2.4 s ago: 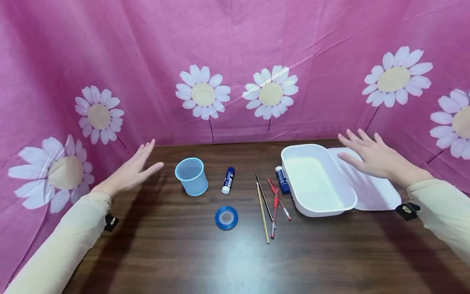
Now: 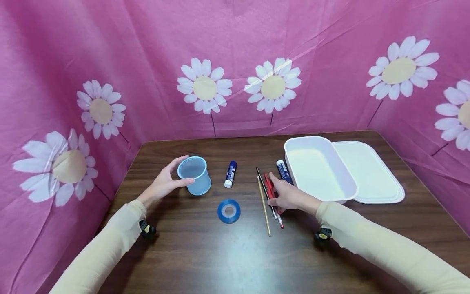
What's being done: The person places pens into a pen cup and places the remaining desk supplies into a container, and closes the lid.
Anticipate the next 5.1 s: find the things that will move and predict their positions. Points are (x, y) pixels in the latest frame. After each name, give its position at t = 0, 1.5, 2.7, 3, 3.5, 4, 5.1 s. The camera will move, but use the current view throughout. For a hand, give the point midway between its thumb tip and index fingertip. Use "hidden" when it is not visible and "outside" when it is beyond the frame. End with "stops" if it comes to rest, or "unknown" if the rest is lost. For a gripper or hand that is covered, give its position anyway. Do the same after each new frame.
red pen: (271, 193) (251, 162) (204, 154) (199, 158) (198, 162) (196, 165) (194, 168)
right hand: (274, 189) (252, 153) (206, 149) (201, 153) (199, 159) (198, 161) (226, 156)

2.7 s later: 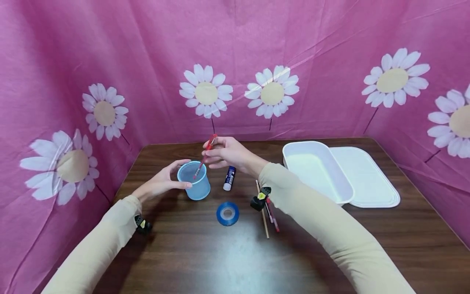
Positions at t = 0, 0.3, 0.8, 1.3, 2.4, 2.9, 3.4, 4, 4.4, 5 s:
red pen: (205, 156) (200, 160) (199, 164) (196, 167) stops
red pen: (272, 212) (272, 212) (272, 212) (272, 212) (272, 212) (272, 212) (272, 207) (272, 207) (273, 208) (265, 193)
right hand: (207, 150) (202, 155) (199, 161) (199, 163) (226, 159) (262, 184) (269, 197) (267, 197) (267, 198) (257, 180)

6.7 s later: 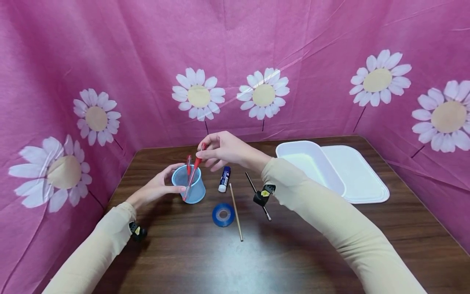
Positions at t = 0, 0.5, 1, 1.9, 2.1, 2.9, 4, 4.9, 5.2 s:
right hand: (200, 154) (203, 148) (204, 154) (202, 160) (203, 160) (218, 160) (252, 181) stops

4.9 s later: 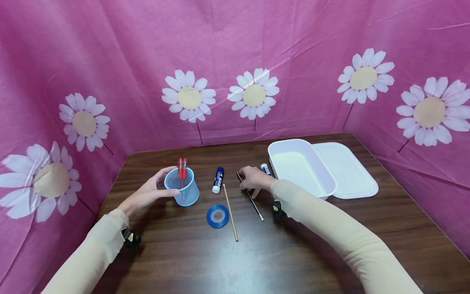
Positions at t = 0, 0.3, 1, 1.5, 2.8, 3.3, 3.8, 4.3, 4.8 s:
black pencil: (250, 197) (248, 195) (222, 187) (201, 163) (191, 172) (187, 169) stops
right hand: (244, 181) (243, 182) (225, 168) (216, 147) (198, 157) (202, 157) (217, 162) (227, 181) (228, 188)

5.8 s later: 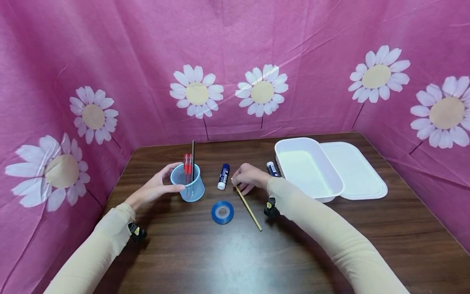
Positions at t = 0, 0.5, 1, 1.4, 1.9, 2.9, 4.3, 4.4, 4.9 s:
yellow pencil: (248, 206) (243, 199) (218, 196) (210, 189) (199, 159) (196, 166) stops
left hand: (185, 176) (185, 176) (185, 176) (185, 176) (185, 177) (185, 176) (185, 176) (184, 174) (201, 172)
right hand: (237, 185) (233, 176) (223, 166) (219, 155) (221, 135) (211, 145) (208, 152) (211, 151) (239, 147)

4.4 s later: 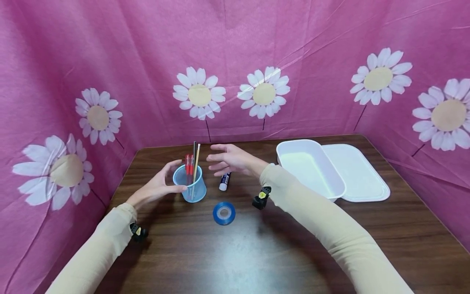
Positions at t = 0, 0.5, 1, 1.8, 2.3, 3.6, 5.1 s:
blue tape roll: (224, 213) (224, 213) (224, 213) (225, 213) (225, 213) (234, 206) (280, 171)
left hand: (186, 175) (203, 172) (228, 202) (231, 209) (232, 212) (239, 206) (280, 168)
right hand: (213, 152) (241, 148) (310, 166) (347, 183) (343, 184) (338, 184) (337, 183)

